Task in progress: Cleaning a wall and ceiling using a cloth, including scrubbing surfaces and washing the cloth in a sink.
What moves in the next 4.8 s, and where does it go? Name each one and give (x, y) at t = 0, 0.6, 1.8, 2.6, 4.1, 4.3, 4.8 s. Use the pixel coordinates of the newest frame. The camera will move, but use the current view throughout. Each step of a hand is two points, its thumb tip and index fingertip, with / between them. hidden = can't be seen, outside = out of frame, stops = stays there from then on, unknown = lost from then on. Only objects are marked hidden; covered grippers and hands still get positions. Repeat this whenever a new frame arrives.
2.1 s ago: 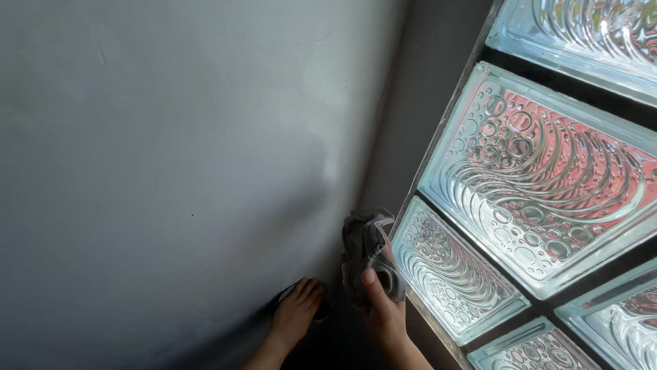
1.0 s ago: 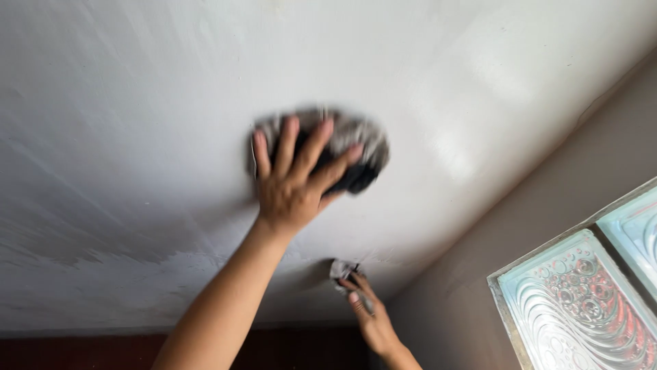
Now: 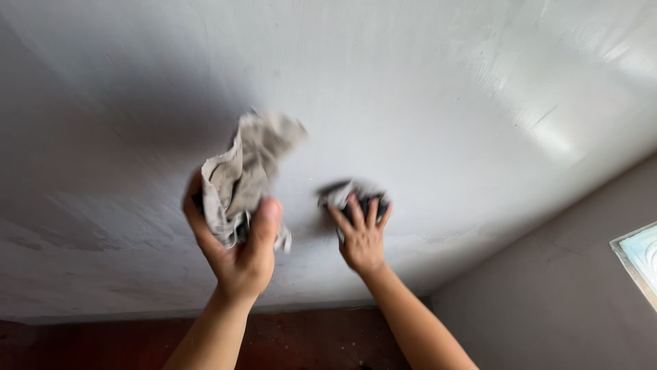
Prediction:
gray cloth with black pad: (244, 177) (338, 192) (130, 25) (130, 298) (133, 339) outside outside
gray cloth with black pad: (354, 202) (386, 261) (297, 287) (158, 65) outside (39, 127) (135, 307)
left hand: (266, 206)/(210, 167) (353, 210)/(371, 197) (253, 79)/(225, 30) (116, 283)/(146, 279) (131, 318)/(147, 310) outside outside
right hand: (348, 229)/(330, 205) (385, 273)/(379, 251) (288, 302)/(286, 296) (122, 111)/(106, 69) outside (9, 167)/outside (116, 326)/(127, 321)

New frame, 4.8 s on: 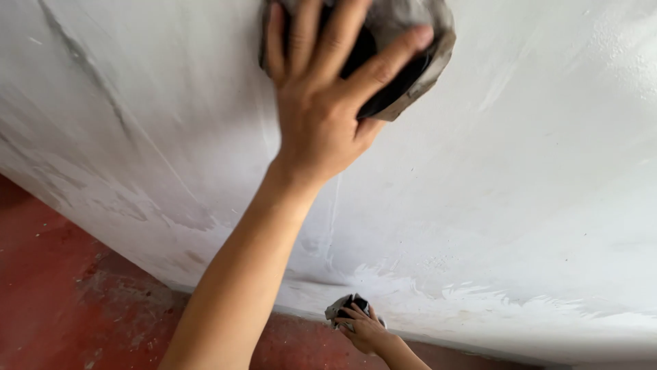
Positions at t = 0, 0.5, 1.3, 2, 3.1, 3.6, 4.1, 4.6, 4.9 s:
gray cloth with black pad: (364, 49) (305, 261) outside (234, 253) (50, 28) (168, 228) (53, 221) outside (37, 181)
gray cloth with black pad: (350, 311) (358, 270) (286, 263) (288, 263) (222, 291) (152, 258) outside (77, 96) (184, 227)
left hand: (420, 77)/(425, 36) (299, 274)/(331, 265) outside (220, 269)/(247, 256) (96, 56)/(75, 34) (173, 248)/(192, 238) (28, 205)/(65, 212) outside (52, 207)/(64, 187)
right hand: (341, 327)/(337, 322) (369, 277)/(343, 268) (269, 286)/(266, 261) (301, 269)/(291, 247) (213, 293)/(211, 293) (166, 246)/(161, 245) outside (48, 128)/(42, 101) (151, 242)/(153, 218)

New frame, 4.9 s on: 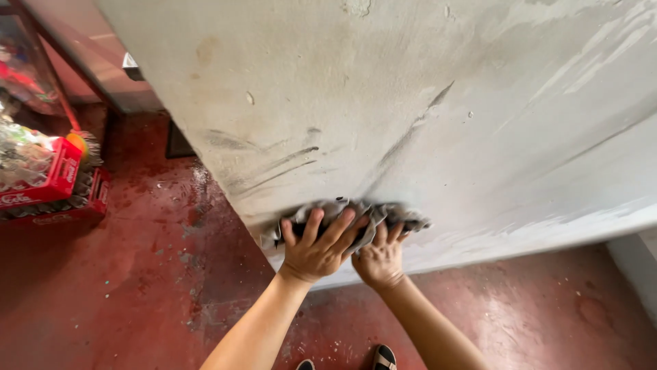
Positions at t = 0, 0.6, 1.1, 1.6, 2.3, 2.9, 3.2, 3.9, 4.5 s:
gray cloth with black pad: (320, 222) (301, 333) outside (276, 178) (315, 311) (445, 70) (416, 197) (429, 274) outside
gray cloth with black pad: (395, 221) (353, 281) outside (361, 174) (354, 294) (491, 249) (653, 227) (466, 157) (462, 259)
left hand: (358, 243)/(366, 217) (301, 308)/(307, 299) (273, 66)/outside (305, 200)/(283, 172) (317, 304)/(314, 290) (472, 82)/(545, 49) (433, 207)/(462, 192) (435, 271)/(427, 272) outside
right hand: (355, 247)/(357, 223) (351, 292)/(345, 279) (276, 116)/outside (321, 210)/(311, 189) (349, 302)/(343, 291) (542, 262)/(524, 226) outside (434, 177)/(432, 162) (464, 278)/(458, 277)

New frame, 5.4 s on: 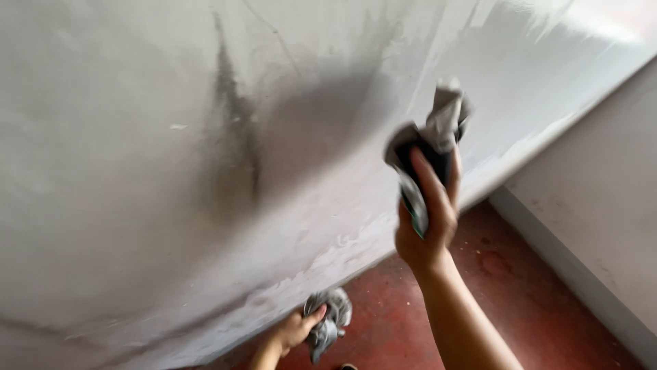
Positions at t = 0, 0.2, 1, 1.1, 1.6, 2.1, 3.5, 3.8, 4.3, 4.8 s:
gray cloth with black pad: (327, 319) (283, 279) (358, 166) (357, 204) (377, 278) (398, 215) (535, 166) outside (472, 179) (511, 188)
gray cloth with black pad: (426, 149) (355, 150) (437, 236) (448, 227) (557, 83) (383, 225) (445, 168) (451, 204) (571, 167) (550, 103)
left hand: (325, 309)/(331, 318) (270, 291)/(293, 262) (388, 152)/(403, 143) (366, 201)/(397, 188) (370, 267)/(378, 276) (418, 241)/(386, 201) (551, 178)/(526, 153) (622, 52)/outside (460, 187)/(492, 174) (519, 183)/(517, 190)
right hand: (403, 186)/(413, 157) (327, 186)/(326, 152) (446, 232)/(431, 229) (464, 222)/(442, 223) (518, 116)/(548, 95) (399, 243)/(379, 239) (449, 184)/(437, 180) (465, 225)/(456, 219) (581, 170)/(560, 160) (517, 128)/(532, 105)

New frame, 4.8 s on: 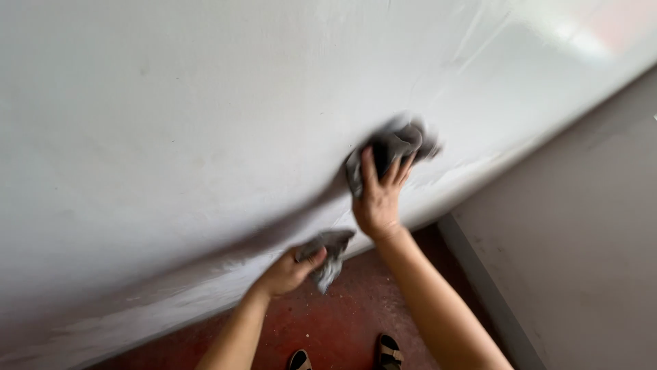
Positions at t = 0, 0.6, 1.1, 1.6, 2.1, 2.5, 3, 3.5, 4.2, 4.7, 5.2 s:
gray cloth with black pad: (326, 257) (412, 55) (377, 218) (447, 201) (544, 58) (448, 182) (493, 191) (599, 59) (445, 209) (644, 108) outside
gray cloth with black pad: (390, 149) (426, 216) (555, 163) (448, 158) (455, 206) (599, 139) (511, 134) (484, 196) outside (533, 149) (555, 219)
left hand: (332, 254)/(340, 258) (483, 66)/(488, 39) (367, 241)/(398, 206) (429, 185)/(425, 160) (582, 65)/(607, 41) (431, 196)/(474, 171) (501, 201)/(493, 185) (621, 63)/outside (447, 219)/(443, 214) (652, 117)/outside outside
right hand: (351, 176)/(359, 149) (425, 236)/(414, 219) (545, 190)/(547, 159) (439, 176)/(430, 160) (466, 227)/(443, 210) (584, 170)/(594, 138) (502, 159)/(497, 136) (497, 217)/(473, 198) outside (497, 178)/(502, 162) (561, 226)/(561, 211)

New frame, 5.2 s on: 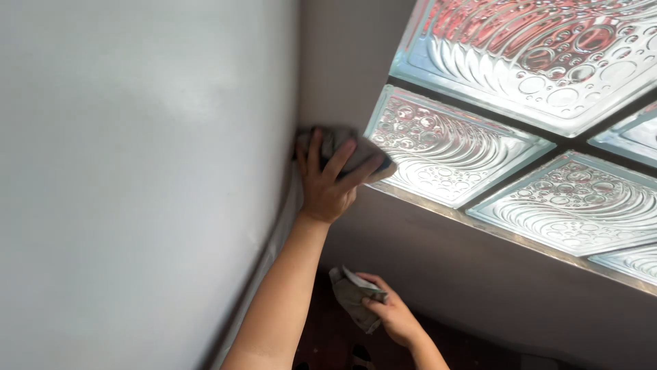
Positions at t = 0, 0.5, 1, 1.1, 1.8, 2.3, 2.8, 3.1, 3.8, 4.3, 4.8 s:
gray cloth with black pad: (344, 154) (317, 262) (315, 198) (348, 195) (392, 250) (429, 290) (510, 226) (434, 263) (548, 320) outside (404, 317)
gray cloth with black pad: (357, 296) (496, 232) (366, 226) (377, 241) (608, 350) (457, 252) (488, 339) outside (504, 282) (557, 352) outside
left hand: (361, 164)/(379, 157) (311, 274)/(320, 257) (338, 215)/(307, 173) (374, 216)/(350, 170) (385, 264)/(425, 260) (443, 277)/(448, 254) (524, 245)/(555, 231) (431, 281)/(463, 278) (560, 323)/(581, 317) outside (404, 334)/(416, 319)
right hand: (366, 305)/(356, 276) (456, 270)/(487, 247) (369, 246)/(355, 237) (378, 264)/(368, 255) (624, 369)/(621, 336) (449, 267)/(439, 258) outside/(470, 332) outside/(613, 358) (483, 298)/(474, 284) (575, 360)/(559, 340) outside

